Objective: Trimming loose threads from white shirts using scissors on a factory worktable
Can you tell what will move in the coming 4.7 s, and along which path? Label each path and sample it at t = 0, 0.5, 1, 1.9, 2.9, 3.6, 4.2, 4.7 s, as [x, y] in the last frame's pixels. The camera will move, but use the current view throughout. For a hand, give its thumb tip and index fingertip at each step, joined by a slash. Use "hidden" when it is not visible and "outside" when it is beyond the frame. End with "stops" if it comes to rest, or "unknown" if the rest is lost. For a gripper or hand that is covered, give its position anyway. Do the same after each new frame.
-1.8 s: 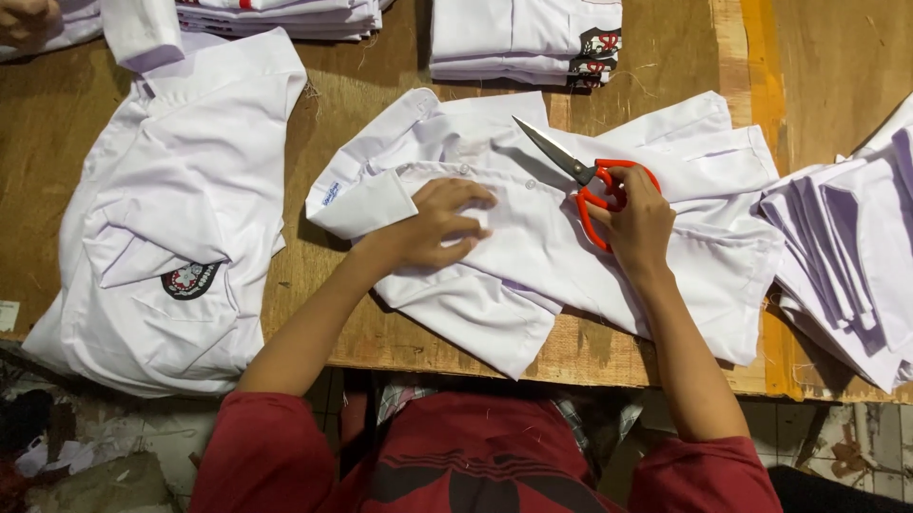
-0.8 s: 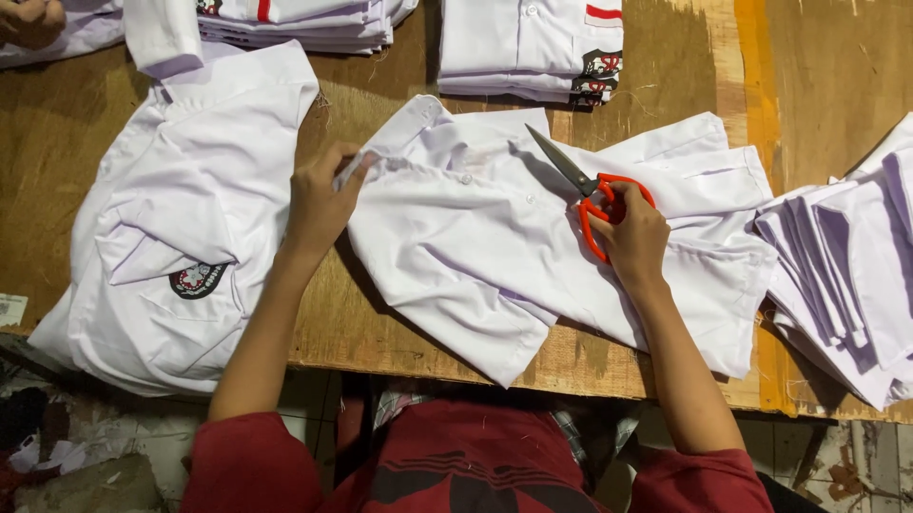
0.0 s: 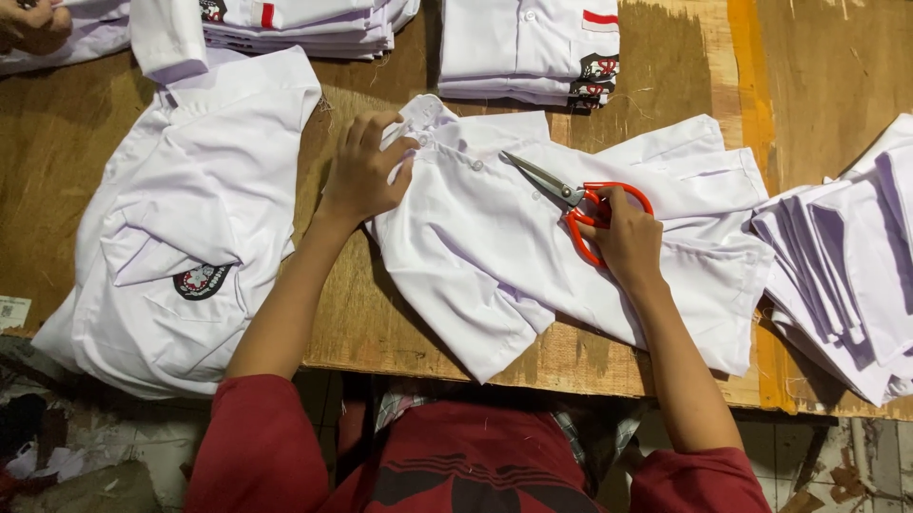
red-handled scissors: [578, 198] [576, 197] [575, 198] [508, 176] [488, 161] [521, 173] [621, 234] [587, 260]
left hand: [411, 155]/[412, 147] [418, 155]/[408, 154] [417, 153]/[404, 153] [398, 139]/[388, 144] [398, 124]/[380, 132] [415, 176]/[412, 173] [574, 352]/[557, 335] [436, 255]/[428, 249]
right hand: [572, 224]/[600, 196] [571, 225]/[599, 197] [572, 224]/[599, 196] [520, 196]/[534, 164] [491, 181]/[518, 155] [530, 206]/[547, 172] [609, 258]/[641, 233] [582, 284]/[602, 254]

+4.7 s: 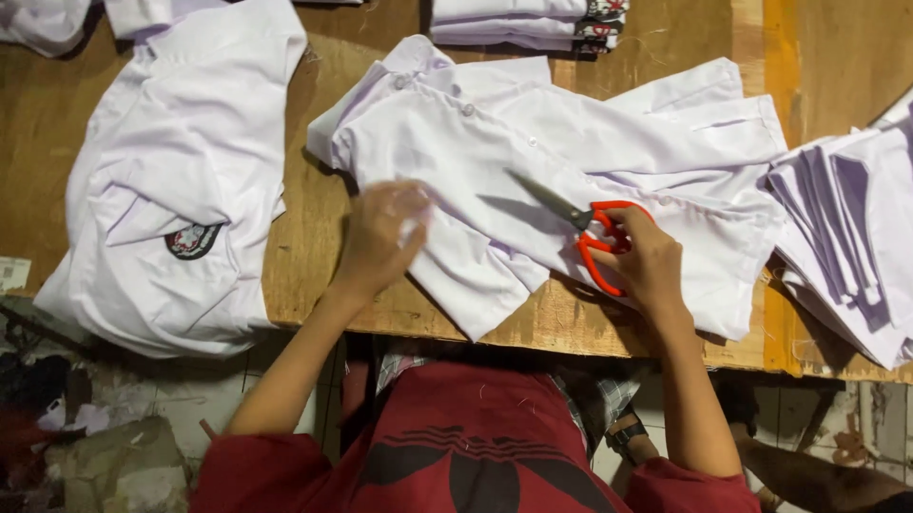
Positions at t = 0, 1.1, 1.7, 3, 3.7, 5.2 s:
red-handled scissors: [585, 221] [325, 235] [302, 234] [325, 242] stops
white button-up shirt: [542, 185] [542, 185] [542, 185] [547, 186] [546, 185] [522, 186]
left hand: [427, 217]/[419, 210] [351, 199]/[352, 208] [471, 265]/[478, 262] [435, 257]/[461, 252] [479, 307]/[482, 278] [267, 197]/[301, 208]
right hand: [581, 247]/[603, 215] [343, 281]/[339, 248] [348, 295]/[337, 279] [583, 221]/[578, 218] [536, 240]/[538, 221] [678, 272]/[656, 250]

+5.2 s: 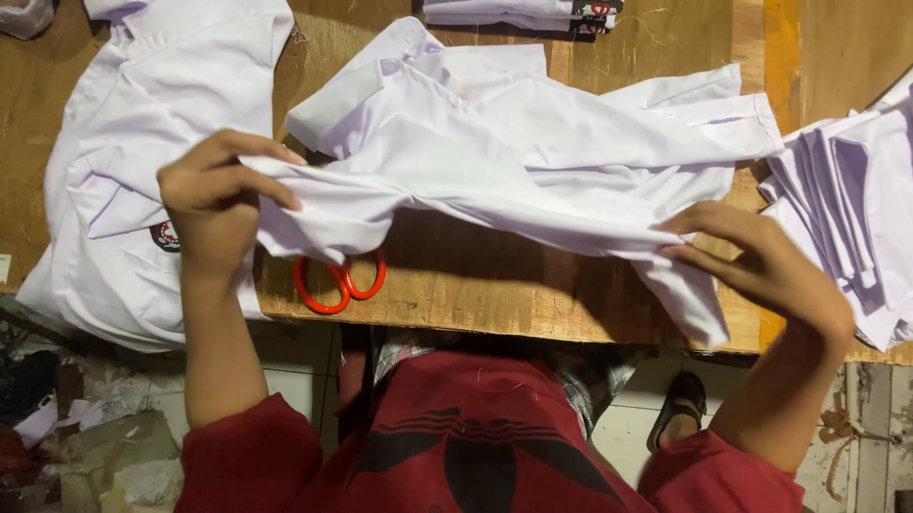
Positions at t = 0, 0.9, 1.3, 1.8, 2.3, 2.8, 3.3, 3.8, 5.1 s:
red-handled scissors: [322, 245] [322, 245] [322, 245] [322, 245] [322, 245] [298, 234] [314, 229] [596, 221] [581, 228]
left hand: [256, 185]/[292, 196] [438, 214]/[441, 146] [441, 238]/[477, 205] [438, 246]/[458, 236] [309, 227]/[332, 231] [276, 247]/[285, 234] [317, 264]/[315, 250] [486, 214]/[485, 203] [482, 186]/[474, 190]
right hand: [679, 257]/[657, 235] [603, 225]/[600, 221] [599, 227]/[597, 211] [541, 248]/[537, 236] [416, 258]/[411, 249] [341, 245]/[338, 250] [381, 287]/[375, 235] [598, 251]/[628, 214] [614, 263]/[617, 224]

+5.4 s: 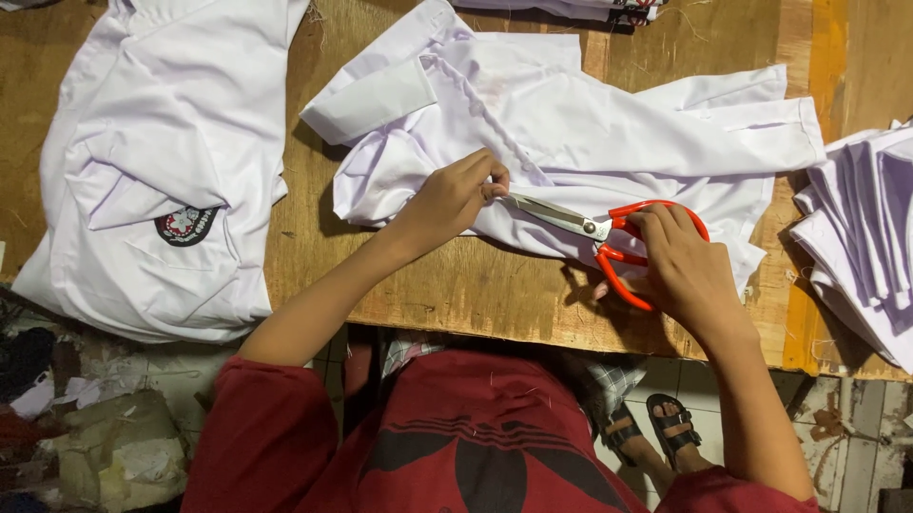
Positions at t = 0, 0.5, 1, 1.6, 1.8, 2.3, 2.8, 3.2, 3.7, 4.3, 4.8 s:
red-handled scissors: [601, 229] [594, 228] [612, 219] [690, 258] [698, 248] [718, 245] [670, 297] [658, 287] [653, 281] [729, 294] [744, 303]
left hand: [506, 188]/[495, 193] [482, 187]/[493, 193] [493, 196]/[491, 209] [541, 274]/[560, 252] [543, 275]/[555, 258] [592, 243]/[584, 236] [595, 225]/[589, 218] [601, 217]/[594, 212] [605, 219]/[597, 214] [575, 271]/[584, 265] [647, 245]/[640, 239]
right hand: [619, 276]/[635, 224] [609, 259]/[628, 226] [634, 251]/[652, 219] [683, 288]/[724, 259] [683, 277]/[730, 250] [698, 274]/[753, 250] [670, 332]/[700, 295] [654, 318]/[681, 283] [652, 313]/[674, 279] [709, 318]/[764, 301] [739, 333]/[771, 313]

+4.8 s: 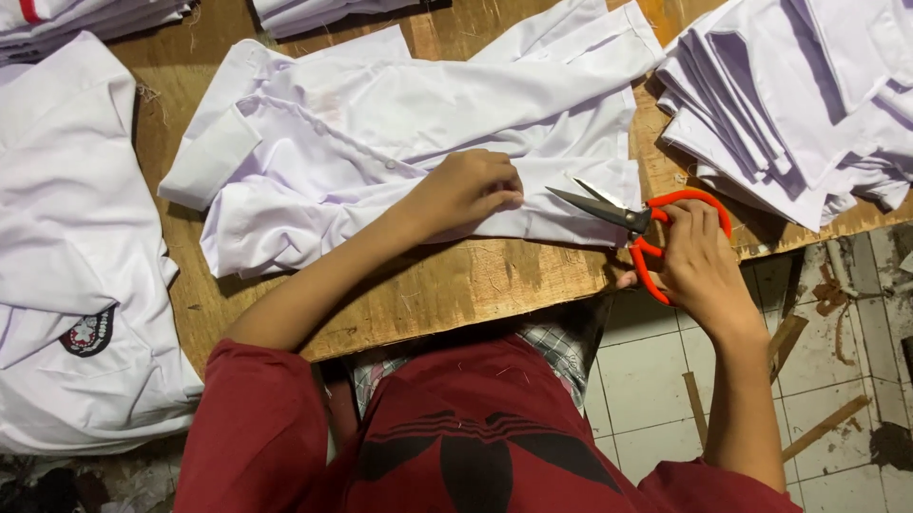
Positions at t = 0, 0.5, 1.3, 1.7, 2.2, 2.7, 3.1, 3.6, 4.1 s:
red-handled scissors: [639, 221] [608, 238] [592, 229] [592, 228] [596, 224] [622, 227] [633, 220] [642, 214] [642, 195]
left hand: [522, 200]/[516, 197] [513, 169]/[513, 167] [505, 179]/[502, 182] [509, 182]/[506, 184] [509, 182]/[508, 183] [507, 160]/[502, 158] [502, 223]/[487, 243] [530, 207]/[527, 208] [504, 274]/[491, 267]
right hand: [647, 250]/[667, 221] [599, 284]/[642, 235] [596, 256]/[618, 219] [599, 253]/[619, 224] [599, 252]/[626, 224] [619, 255]/[642, 222] [616, 273]/[657, 217] [624, 265]/[676, 221] [628, 227]/[650, 203]

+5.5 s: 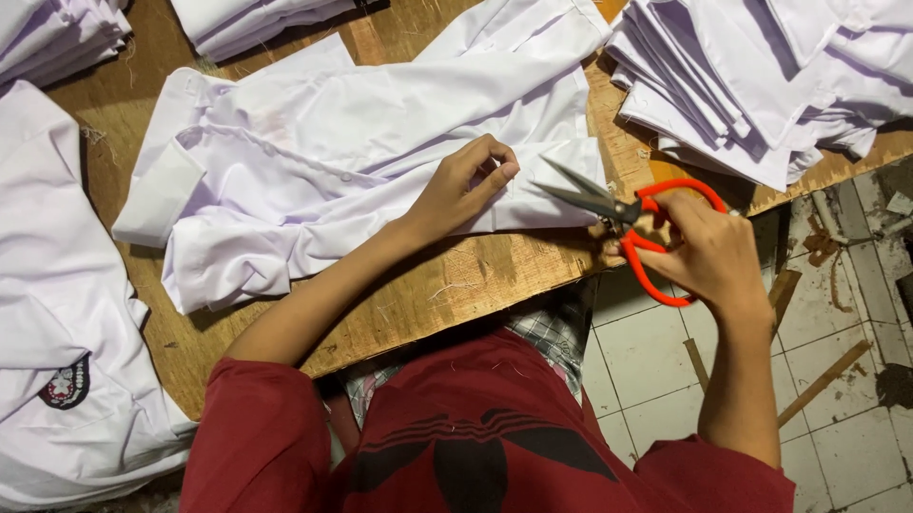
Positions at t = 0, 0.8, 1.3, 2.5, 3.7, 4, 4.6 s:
red-handled scissors: [629, 214] [603, 226] [603, 219] [606, 138] [579, 149] stops
left hand: [514, 169]/[514, 172] [515, 179]/[518, 175] [517, 179]/[516, 179] [488, 255]/[496, 242] [582, 222]/[581, 222] [572, 237]/[569, 226] [493, 282]/[503, 263]
right hand: [625, 247]/[656, 209] [611, 261]/[626, 222] [612, 252]/[630, 215] [595, 166]/[610, 147] [576, 179]/[594, 155] stops

